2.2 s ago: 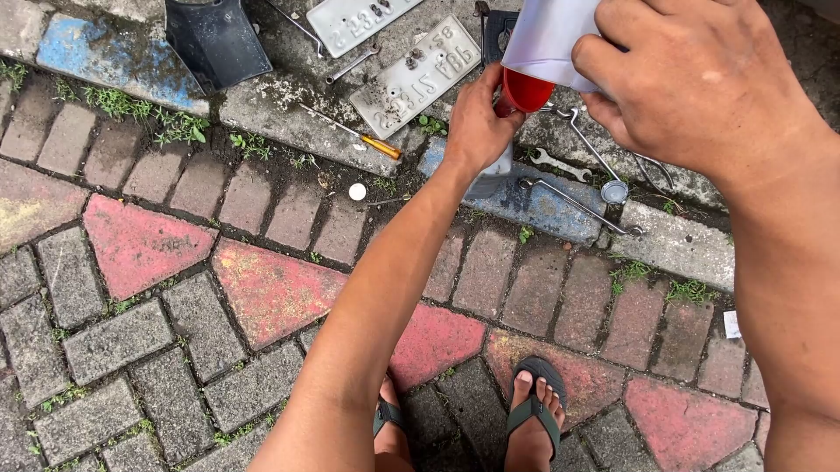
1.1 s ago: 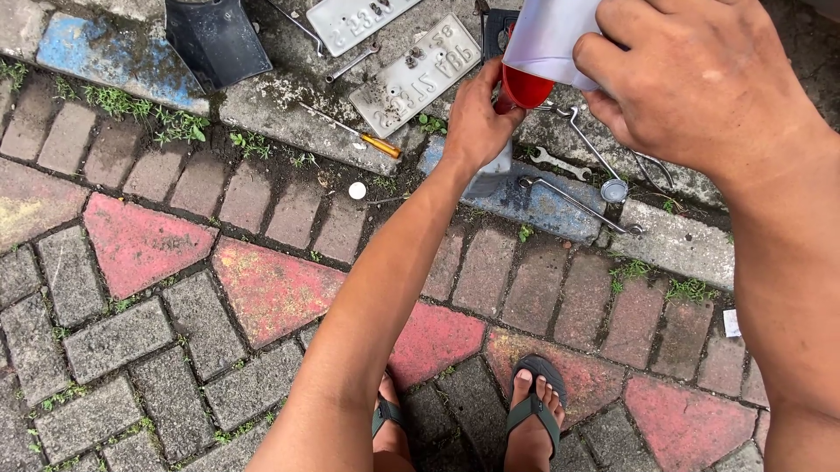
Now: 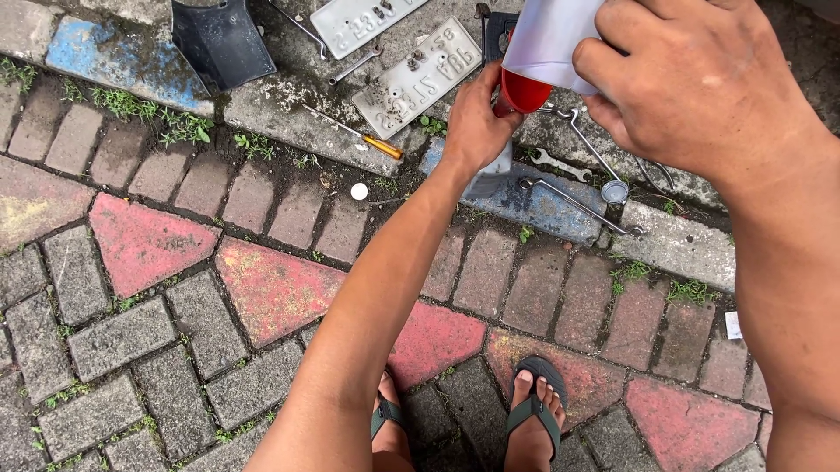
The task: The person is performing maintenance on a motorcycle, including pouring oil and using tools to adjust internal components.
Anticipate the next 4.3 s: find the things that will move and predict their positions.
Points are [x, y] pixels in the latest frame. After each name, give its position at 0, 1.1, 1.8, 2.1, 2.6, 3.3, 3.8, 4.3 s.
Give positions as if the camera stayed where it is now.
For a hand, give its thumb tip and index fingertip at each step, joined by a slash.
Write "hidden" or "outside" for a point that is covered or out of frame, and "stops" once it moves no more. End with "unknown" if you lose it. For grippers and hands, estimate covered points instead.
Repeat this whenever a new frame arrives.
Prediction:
translucent plastic measuring jug: [554, 37] outside outside outside outside outside outside [654, 46]
left hand: [523, 115]/[506, 62] [519, 123]/[507, 72] [517, 127]/[505, 75] [515, 127]/[504, 77] [520, 127]/[507, 76] [517, 127]/[506, 72] [519, 126]/[508, 73] [512, 130]/[508, 77]
right hand: [593, 94]/[617, 72] [597, 114]/[605, 81] [601, 108]/[621, 82] [598, 119]/[610, 89] [601, 118]/[612, 92] [628, 64]/[667, 83] [603, 81]/[647, 79] [728, 24]/[748, 31]

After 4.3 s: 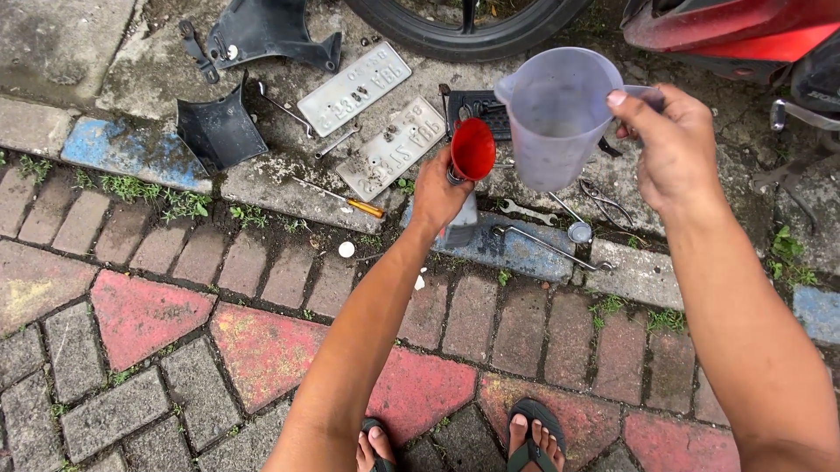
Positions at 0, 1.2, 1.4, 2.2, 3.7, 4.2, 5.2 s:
translucent plastic measuring jug: [559, 118] [581, 142] [579, 142] [574, 141] [571, 144] stops
red plastic funnel: [472, 151] [478, 97] [480, 91] [481, 75] [475, 67] [474, 69] [475, 81]
left hand: [469, 187]/[460, 144] [481, 141]/[468, 85] [478, 137]/[468, 82] [483, 126]/[468, 61] [481, 117]/[468, 52] [478, 120]/[468, 59] [476, 135]/[465, 68]
right hand: [609, 100]/[625, 104] [630, 129]/[632, 136] [627, 128]/[632, 135] [621, 127]/[626, 132] [617, 130]/[622, 135] [614, 131]/[618, 134] [611, 130]/[615, 136]

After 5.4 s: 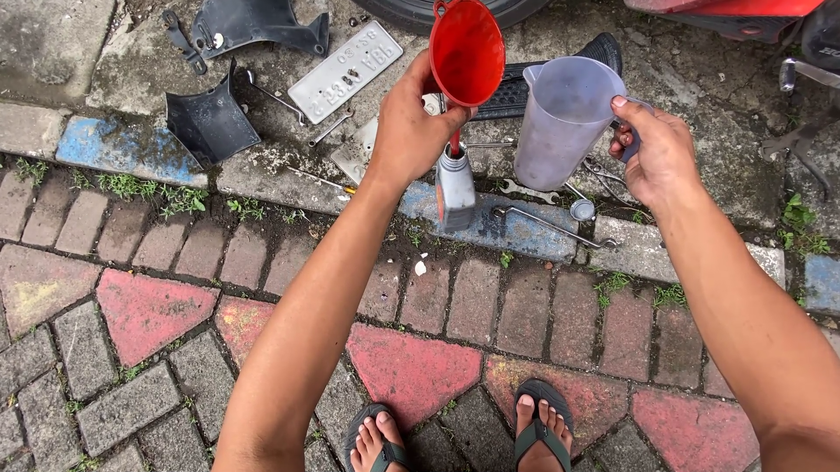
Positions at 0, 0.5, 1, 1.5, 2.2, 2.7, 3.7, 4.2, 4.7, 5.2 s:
right hand: [612, 103]/[618, 108] [609, 105]/[614, 109] [607, 108]/[611, 112] [601, 110]/[604, 113] [600, 110]/[601, 113] stops

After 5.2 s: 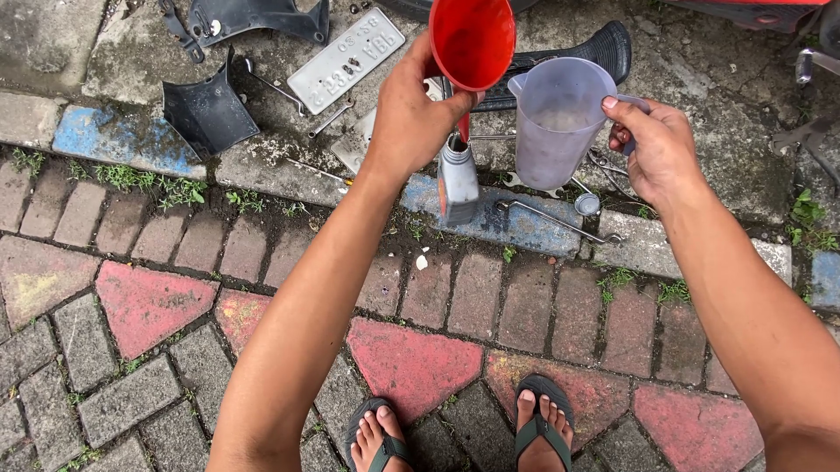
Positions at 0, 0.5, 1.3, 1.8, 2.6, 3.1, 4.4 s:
translucent plastic measuring jug: [559, 122] [518, 161] [384, 252] [322, 240] [325, 248] [323, 241] [323, 241]
red plastic funnel: [472, 43] [463, 32] [369, 217] [314, 202] [330, 218] [326, 212] [326, 212]
left hand: [478, 99]/[463, 25] [500, 92]/[460, 23] [300, 296]/[291, 251] [306, 283]/[292, 261] [310, 288]/[295, 271] [325, 365]/[313, 349] [416, 304]/[419, 282]
right hand: [604, 104]/[607, 107] [563, 153]/[574, 154] [405, 251]/[422, 258] [347, 260]/[357, 262] [347, 292]/[365, 267] [542, 265]/[559, 261] [578, 217]/[577, 213]

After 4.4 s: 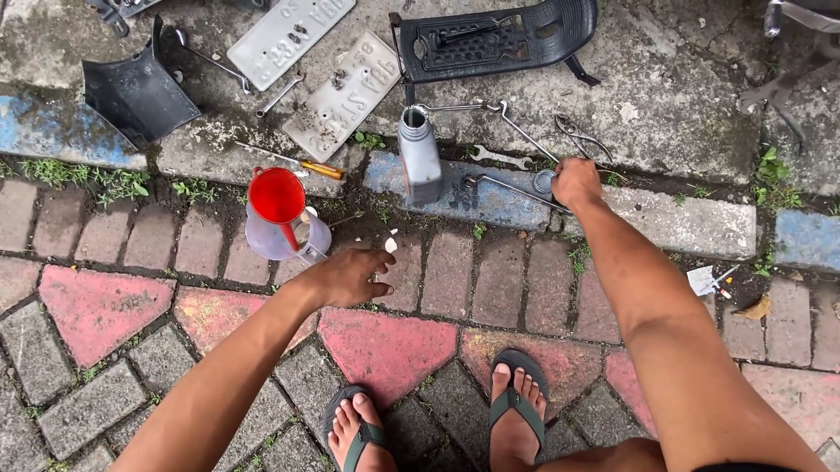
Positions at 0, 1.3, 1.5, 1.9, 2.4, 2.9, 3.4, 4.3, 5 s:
gray oil bottle cap: [546, 182] [403, 198] [403, 198] [417, 175] [409, 119] [419, 117] [415, 115] [413, 121] [415, 126]
left hand: [385, 290]/[388, 266] [427, 223]/[403, 151] [431, 221]/[405, 149] [435, 234]/[384, 150] [436, 182]/[400, 133] stops
right hand: [552, 186]/[551, 182] [432, 198]/[404, 202] [431, 194]/[396, 190] [428, 187]/[411, 162] [426, 137]/[412, 119] [433, 146]/[429, 113] [413, 135]/[434, 114] [409, 127]/[415, 93] [415, 151]/[421, 108]

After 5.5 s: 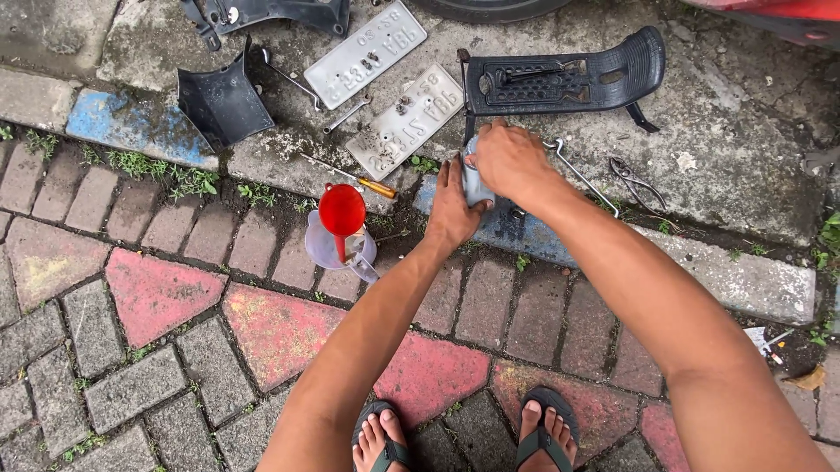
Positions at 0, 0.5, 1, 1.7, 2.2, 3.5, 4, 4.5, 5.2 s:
metal pliers: [635, 184] [635, 184] [635, 184] [635, 184] [635, 184] [632, 158] [551, 87] [487, 62] [688, 35]
black metal socket wrench: [532, 72] [532, 72] [532, 72] [532, 72] [532, 72] [532, 72] [532, 72] [559, 72] [609, 73]
left hand: [492, 205]/[457, 155] [490, 211]/[455, 177] [441, 298]/[438, 281] [430, 311]/[428, 292] [431, 309]/[431, 292] [445, 305]/[445, 289] [454, 297]/[454, 283] [467, 291]/[467, 278] [475, 293]/[473, 271]
right hand: [476, 164]/[493, 148] [540, 165]/[564, 149] [623, 260]/[628, 256] [585, 245]/[582, 239] [632, 236]/[634, 230] [627, 180]/[638, 177] [535, 112]/[554, 95] [514, 83]/[506, 79] [649, 38]/[656, 35]

